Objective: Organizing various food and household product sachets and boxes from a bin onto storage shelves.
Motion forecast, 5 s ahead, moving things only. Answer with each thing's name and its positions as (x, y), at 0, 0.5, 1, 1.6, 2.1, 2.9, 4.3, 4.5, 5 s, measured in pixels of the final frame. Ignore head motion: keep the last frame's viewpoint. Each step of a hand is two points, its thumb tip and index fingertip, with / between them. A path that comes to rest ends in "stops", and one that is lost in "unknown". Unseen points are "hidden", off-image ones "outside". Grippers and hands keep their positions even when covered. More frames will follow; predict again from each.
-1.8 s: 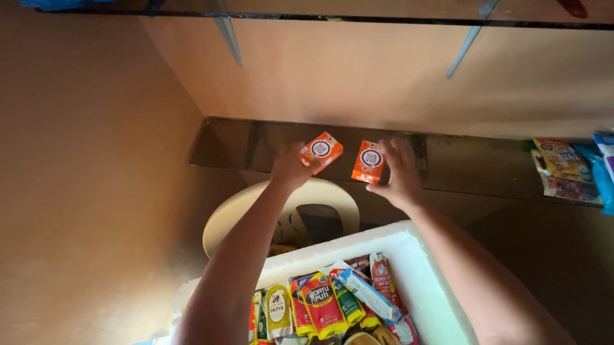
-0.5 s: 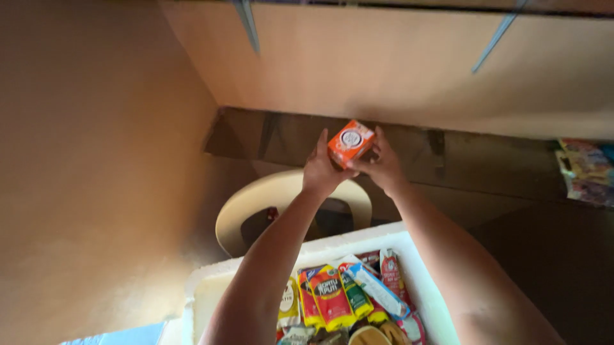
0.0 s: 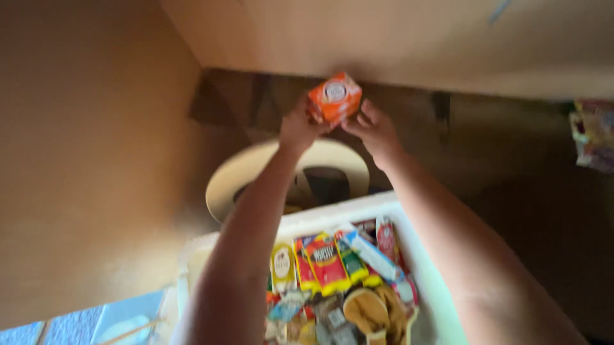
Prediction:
orange soap box: hidden (274, 334) (274, 334) (274, 334) (294, 338) (402, 319) (411, 313) (412, 309) (426, 296)
dark blue packet: hidden (310, 327) (332, 344) (351, 337) (348, 337) (298, 320) stops
orange-brown cloth: (376, 311) (376, 311) (376, 311) (376, 311) (376, 311) (376, 311) (368, 319) (356, 319) (343, 327)
left hand: (336, 124)/(316, 96) (322, 241)/(320, 238) outside/(327, 341) (289, 315)/(286, 314) (302, 340)/(285, 320) (339, 291)/(334, 279) (333, 337)/(328, 333) (335, 325)/(332, 322) (390, 326)/(386, 298)
right hand: (344, 125)/(349, 101) (346, 249)/(344, 237) (353, 343)/(351, 329) outside/(350, 329) (351, 337)/(348, 309) (403, 333)/(411, 307) (415, 330)/(407, 305) (416, 322)/(406, 301) (412, 301)/(433, 287)

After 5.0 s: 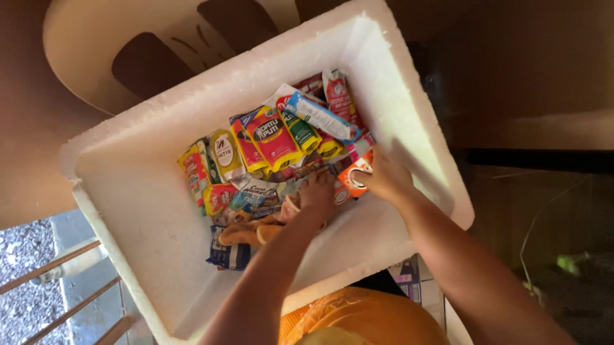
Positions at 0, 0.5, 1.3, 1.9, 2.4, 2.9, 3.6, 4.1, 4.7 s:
orange soap box: (358, 175) (344, 162) (309, 83) outside outside outside outside outside outside
orange soap box: (341, 196) (294, 168) (243, 95) outside outside outside outside outside outside
left hand: (339, 203)/(331, 178) (296, 178)/(279, 152) (251, 89)/(240, 58) outside outside outside outside outside outside
right hand: (354, 177)/(374, 156) (354, 160)/(344, 142) (328, 62)/(310, 24) outside outside outside outside outside outside

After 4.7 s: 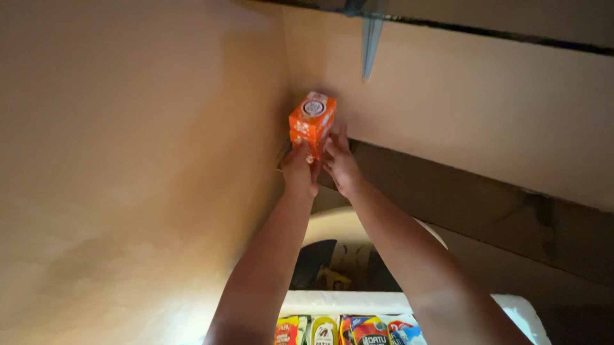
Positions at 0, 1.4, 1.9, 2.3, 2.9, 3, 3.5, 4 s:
red Datu Puti pouch: (372, 334) (370, 336) (342, 334) outside outside stops
red Datu Puti pouch: (347, 332) (347, 332) outside outside outside stops
blue and white Coco Mama pouch: (408, 335) (408, 335) (408, 335) (408, 335) (408, 335) (408, 335) (408, 335) (428, 340)
left hand: (305, 143)/(306, 140) outside outside outside outside outside outside/(409, 341) outside
right hand: (330, 140)/(335, 131) outside outside outside outside outside outside outside

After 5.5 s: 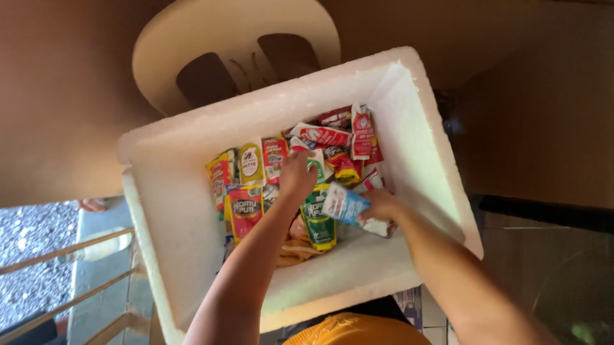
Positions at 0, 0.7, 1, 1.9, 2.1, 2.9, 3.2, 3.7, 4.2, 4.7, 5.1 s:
red Datu Puti pouch: (245, 210) (245, 210) (245, 210) (245, 210) (245, 210) (238, 194) (261, 188) (241, 148) outside outside outside
red Datu Puti pouch: (266, 220) (266, 220) (266, 220) (289, 215) (293, 202) (299, 205) (228, 295) (247, 229) (425, 1) outside outside
green and white Silver Swan pouch: (315, 169) (294, 187) (294, 187) (336, 179) (345, 191) stops
blue and white Coco Mama pouch: (347, 205) (354, 171) (353, 203) (344, 210) stops
left hand: (313, 165)/(312, 153) (289, 187)/(278, 169) (281, 195)/(281, 186) (298, 204)/(289, 192) (294, 200)/(294, 190) (235, 200)/(230, 185) (246, 218)/(227, 179) (227, 198)/(232, 149) outside outside outside
right hand: (360, 218)/(357, 207) (357, 186)/(360, 183) (353, 192)/(356, 170) (331, 194)/(343, 170) (313, 200)/(308, 190) (313, 186)/(313, 174) (296, 208)/(275, 174) (292, 152)/(284, 115) (400, 19)/(401, 10) outside outside

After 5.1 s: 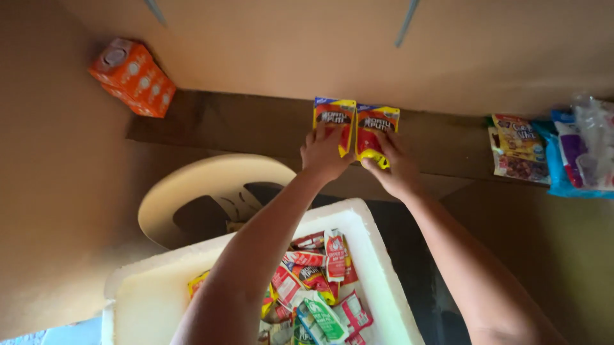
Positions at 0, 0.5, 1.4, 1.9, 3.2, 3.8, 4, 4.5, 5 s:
red Datu Puti pouch: (334, 125) (383, 136) (403, 103) stops
red Datu Puti pouch: (376, 133) (418, 143) (441, 120) hidden hidden hidden hidden (442, 104) (442, 104)
red Datu Puti pouch: hidden hidden hidden hidden (239, 273) (254, 292) (258, 278) (278, 279) (395, 183)
left hand: (354, 157)/(344, 126) (384, 164)/(395, 149) (374, 161)/(380, 144) (261, 279)/(264, 273) (232, 269)/(232, 254) (240, 330)/(232, 320) (253, 313)/(256, 296) (270, 325)/(276, 315) (376, 194)/(380, 187)
right hand: (369, 157)/(383, 130) (414, 172)/(421, 142) (401, 168)/(407, 139) (285, 304)/(274, 291) (273, 315)/(276, 304) (262, 310)/(264, 281) (262, 300)/(268, 267) (299, 266)/(275, 265) (398, 189)/(401, 172)

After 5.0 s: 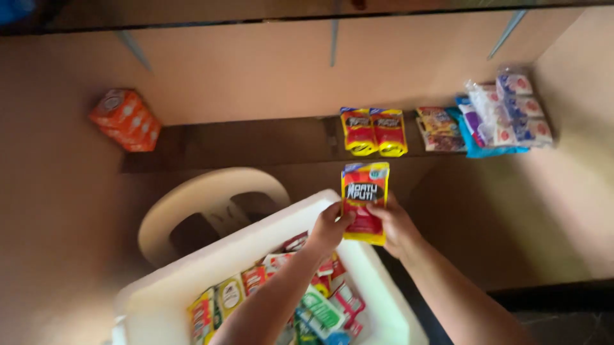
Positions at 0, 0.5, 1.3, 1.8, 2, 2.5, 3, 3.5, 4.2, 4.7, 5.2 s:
red Datu Puti pouch: (365, 201) (390, 126) (402, 125) (415, 124) hidden hidden hidden hidden hidden hidden hidden
green and white Silver Swan pouch: (322, 310) (322, 310) (322, 310) (322, 310) (322, 310) (322, 310) (322, 310) (322, 310) (337, 290) (353, 278) (357, 286)
gold Patis pouch: (228, 296) (228, 296) (228, 296) (228, 296) (228, 296) (228, 296) (228, 296) (240, 284) (238, 337) stops
red and white Silver Swan pouch: (287, 274) (287, 274) (287, 274) (287, 274) (287, 274) (287, 274) (287, 274) (287, 274) (287, 274) (291, 280) (295, 326)
red banana ketchup sachet: (254, 279) (254, 279) (254, 279) (254, 279) (254, 279) (254, 279) (254, 279) (254, 279) (254, 279) (254, 279) (278, 273)
left hand: (352, 214)/(354, 207) (389, 131)/(380, 130) (390, 158)/(379, 129) (336, 203)/(333, 186) (279, 245)/(280, 235) (233, 336)/(219, 328) (268, 338)/(269, 335) (284, 300)/(276, 277) (304, 308)/(301, 309) (299, 286)/(291, 285) (286, 304)/(277, 295)
right hand: (368, 206)/(368, 192) (398, 131)/(400, 115) (402, 132)/(400, 119) (388, 136)/(386, 124) (319, 189)/(312, 181) (277, 339)/(276, 335) outside/(270, 341) outside/(285, 339) (321, 307)/(321, 289) (327, 286)/(332, 269) (311, 342)/(306, 335)

